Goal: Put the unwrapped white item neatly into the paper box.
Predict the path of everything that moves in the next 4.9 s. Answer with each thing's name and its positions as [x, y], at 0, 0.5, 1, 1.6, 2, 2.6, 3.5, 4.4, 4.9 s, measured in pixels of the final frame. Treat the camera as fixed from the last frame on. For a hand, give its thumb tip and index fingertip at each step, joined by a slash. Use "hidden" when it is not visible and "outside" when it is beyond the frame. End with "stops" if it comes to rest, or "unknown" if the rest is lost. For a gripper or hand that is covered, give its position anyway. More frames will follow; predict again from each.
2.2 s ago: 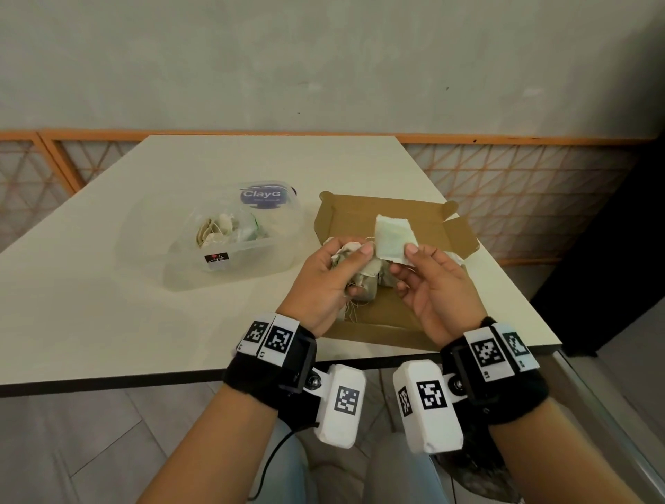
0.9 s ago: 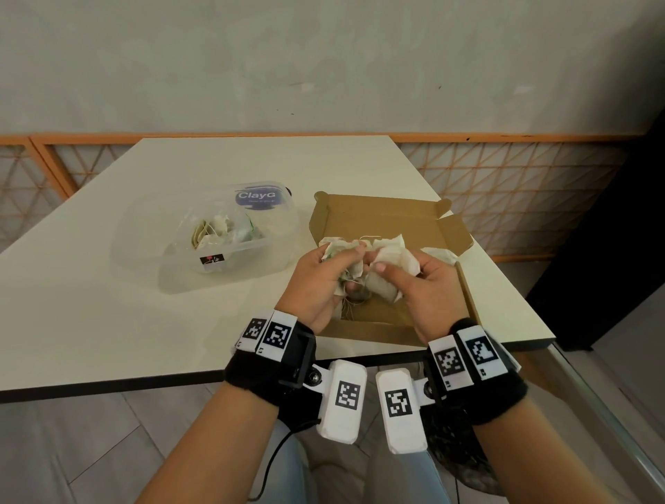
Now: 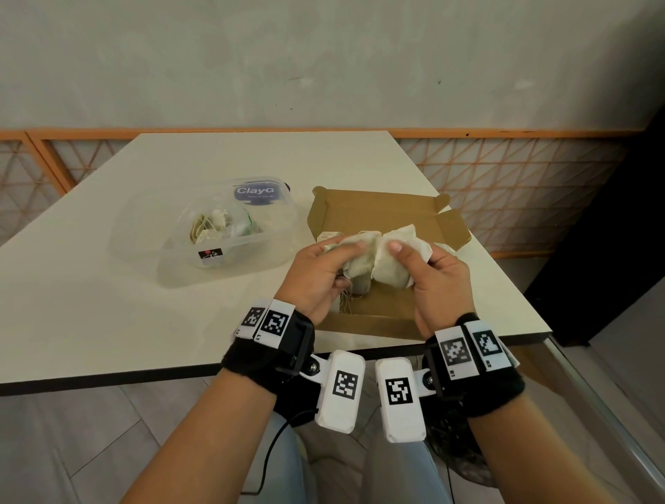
stack of white tea bags: [372, 258] [375, 254] [379, 247] [375, 241] [371, 251] [374, 256] [375, 244] [375, 244] [388, 247]
left hand: [364, 245]/[367, 240] [359, 240]/[354, 245] [358, 234]/[360, 239] [373, 250]/[370, 257] [363, 243]/[364, 248] [364, 247]/[372, 248] [340, 213]/[356, 191] [352, 250]/[358, 230] [380, 238]/[385, 242]
right hand: [392, 242]/[388, 247] [398, 244]/[380, 239] [400, 229]/[398, 222] [365, 247]/[373, 208] [383, 241]/[416, 209] [379, 241]/[373, 248] [385, 242]/[366, 233] [402, 244]/[398, 241] [395, 241]/[386, 235]

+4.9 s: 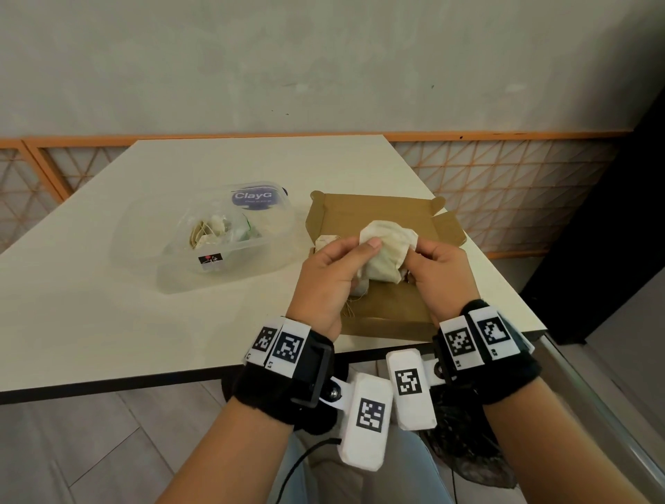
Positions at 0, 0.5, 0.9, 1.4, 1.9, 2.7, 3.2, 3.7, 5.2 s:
stack of white tea bags: [386, 249] [374, 246] [354, 248] [367, 248] [347, 252] [346, 249] [351, 251] [359, 233] [377, 255]
single white tea bag: hidden hidden hidden [392, 227] [434, 235] [391, 271] stops
left hand: [377, 241]/[382, 244] [365, 232]/[371, 235] [350, 240]/[366, 239] [367, 241]/[374, 239] [346, 241]/[354, 238] [343, 240]/[353, 235] [342, 236]/[351, 229] [369, 231]/[359, 222] [399, 266]/[362, 230]
right hand: [392, 244]/[383, 237] [377, 240]/[369, 242] [386, 224]/[370, 214] [397, 231]/[394, 214] [430, 222]/[436, 227] [384, 262]/[379, 258] [359, 212]/[373, 232] [373, 249]/[368, 242] [365, 246]/[370, 236]

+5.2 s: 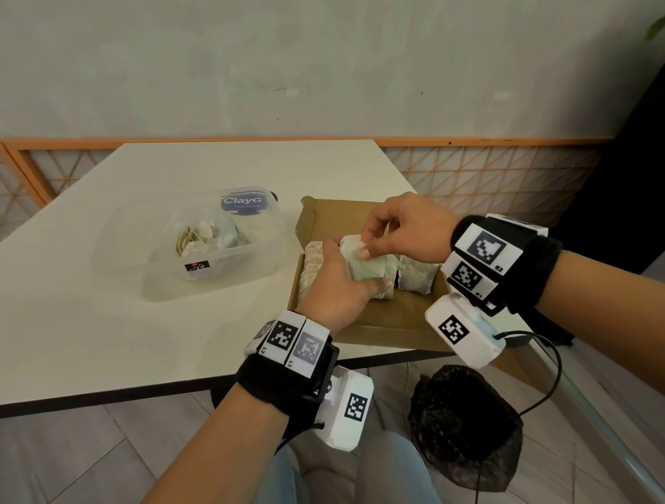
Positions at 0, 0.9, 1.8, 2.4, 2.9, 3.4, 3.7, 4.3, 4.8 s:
stack of white tea bags: [367, 262] [429, 268] [412, 281] stops
clear plastic bag of tea bags: [208, 236] [208, 236] [208, 236] [208, 236] [208, 236] [204, 235] [202, 234] [193, 231] [192, 229]
left hand: [389, 273]/[352, 236] [306, 258]/[289, 237] [304, 279]/[300, 256] [305, 277]/[301, 255] [150, 221]/[140, 205] [172, 209]/[155, 226] [198, 219]/[185, 237] [184, 210]/[197, 227] [202, 207]/[218, 219]
right hand: [354, 253]/[360, 243] [426, 267]/[430, 259] [427, 301]/[413, 299] [424, 306]/[404, 305] [273, 222]/[262, 213] [182, 238]/[202, 226] [201, 244]/[212, 227] [204, 229]/[199, 206] [202, 215]/[189, 212]

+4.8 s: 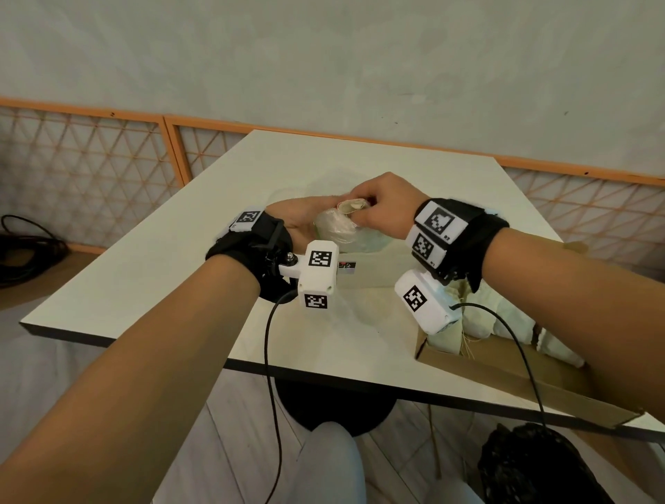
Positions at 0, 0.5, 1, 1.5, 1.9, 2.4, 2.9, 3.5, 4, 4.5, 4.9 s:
crumpled bunch of white tea bags: [352, 208] [357, 213] [355, 206] [355, 202] [352, 201] [360, 201] [418, 171] [511, 225] [498, 288] [502, 305] [520, 303]
clear plastic bag of tea bags: [341, 228] [345, 228] [347, 230] [360, 233] [358, 236] [359, 237] [352, 231] [339, 228] stops
left hand: [349, 206]/[360, 221] [324, 225]/[337, 230] [329, 225]/[341, 229] [341, 217]/[344, 212] [355, 239]/[352, 225] [345, 241]/[345, 218] [343, 222]/[331, 226] [455, 171]/[467, 190] [515, 264]/[530, 273] [524, 285]/[530, 297] [544, 306]/[542, 302]
right hand: [352, 215]/[339, 210] [363, 227]/[350, 197] [366, 223]/[366, 217] [374, 206]/[372, 205] [360, 210]/[359, 200] [362, 210]/[359, 206] [412, 178]/[404, 173] [510, 234]/[495, 226] [523, 286]/[514, 265] [548, 299]/[545, 279] [551, 302]/[552, 300]

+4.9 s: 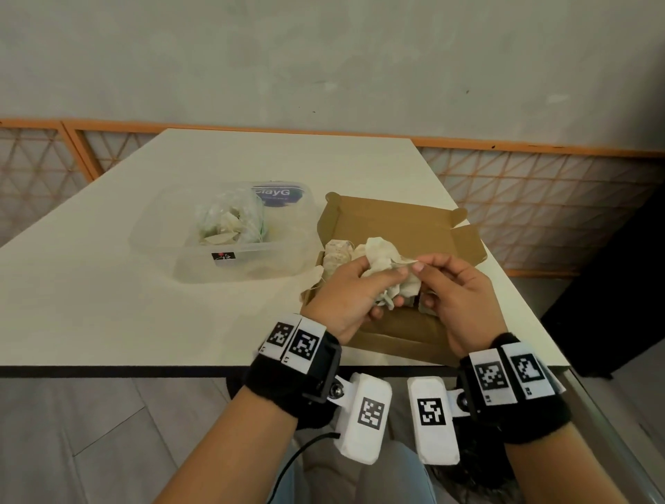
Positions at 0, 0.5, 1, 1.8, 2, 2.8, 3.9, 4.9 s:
crumpled bunch of white tea bags: [388, 268] [373, 269] [368, 262] [360, 251] [314, 222] [300, 245] [359, 259] [352, 252]
single white tea bag: hidden hidden hidden hidden hidden hidden [382, 265] [396, 284]
left hand: [405, 268]/[405, 264] [392, 257]/[387, 261] [392, 266]/[384, 266] [377, 250]/[377, 247] [329, 213]/[331, 213] [313, 234]/[319, 234] [370, 260]/[376, 261] [385, 264]/[379, 254]
right hand: [414, 264]/[413, 261] [343, 228]/[336, 226] [272, 256]/[301, 285] [366, 222]/[349, 223] [358, 272]/[347, 259] [363, 298]/[345, 300] [378, 254]/[373, 241] [399, 272]/[399, 268]

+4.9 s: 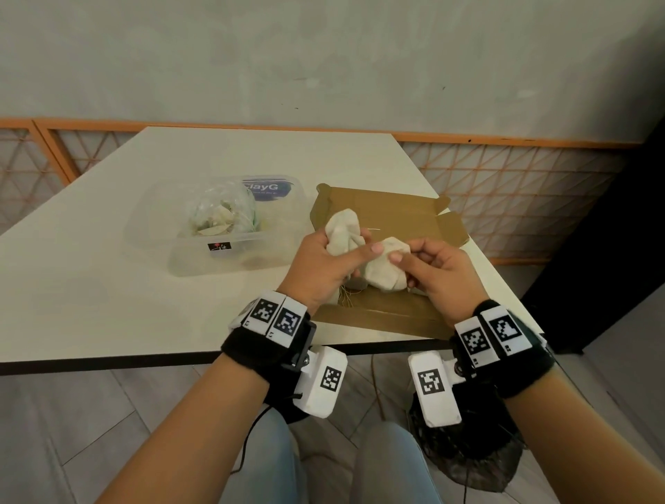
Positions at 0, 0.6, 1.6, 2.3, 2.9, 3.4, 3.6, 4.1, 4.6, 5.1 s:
crumpled bunch of white tea bags: [345, 237] [353, 244] [349, 239] [352, 242] [289, 225] [300, 228] [298, 228] [300, 228] stops
single white tea bag: [387, 265] [386, 262] [398, 261] [381, 265] [375, 272] [347, 275] stops
left hand: [376, 247]/[370, 238] [381, 256]/[373, 254] [372, 241]/[368, 245] [376, 258]/[377, 253] [307, 211]/[318, 216] [317, 214]/[327, 223] [314, 215]/[324, 223] [318, 216]/[327, 225] stops
right hand: [389, 254]/[389, 251] [393, 251]/[399, 243] [401, 246]/[410, 262] [386, 263]/[387, 244] [380, 262]/[384, 257] [354, 265]/[353, 254] [357, 267]/[357, 251] [364, 254]/[367, 240] [342, 258]/[334, 246] [384, 258]/[385, 258]

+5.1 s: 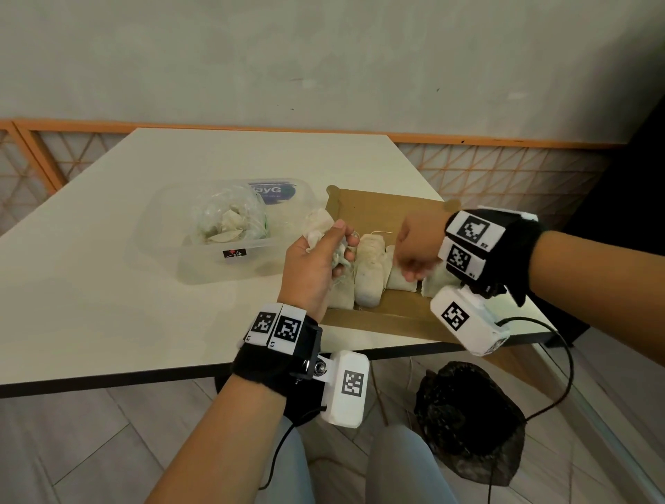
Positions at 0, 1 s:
right hand: [401, 261]/[402, 261] [378, 288]/[363, 291]

